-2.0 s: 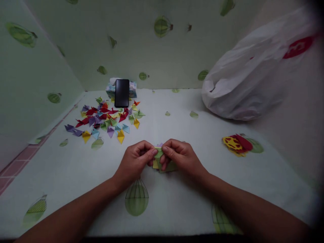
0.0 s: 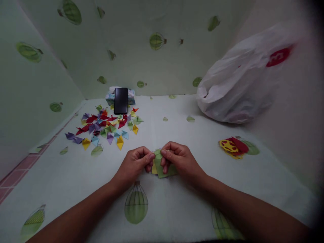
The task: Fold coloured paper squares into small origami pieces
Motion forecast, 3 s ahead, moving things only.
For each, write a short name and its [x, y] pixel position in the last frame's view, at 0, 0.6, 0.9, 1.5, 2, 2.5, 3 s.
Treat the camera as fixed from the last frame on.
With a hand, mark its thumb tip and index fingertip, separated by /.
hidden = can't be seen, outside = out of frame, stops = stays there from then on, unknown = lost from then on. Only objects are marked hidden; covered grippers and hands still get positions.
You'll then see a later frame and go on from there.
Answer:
small green origami piece: [157, 155] [156, 154] [157, 156] [157, 154] [161, 152] [152, 154] [147, 155]
left hand: [157, 154]/[152, 162] [152, 148]/[154, 153] [158, 157]/[153, 169] [155, 153]/[152, 163] [156, 157]/[155, 152] [149, 150]/[148, 152] [144, 154]/[145, 151]
right hand: [159, 150]/[164, 156] [159, 149]/[163, 154] [157, 155]/[160, 159] [161, 150]/[164, 156] [162, 146]/[167, 154] [166, 140]/[164, 152] [163, 148]/[165, 153]

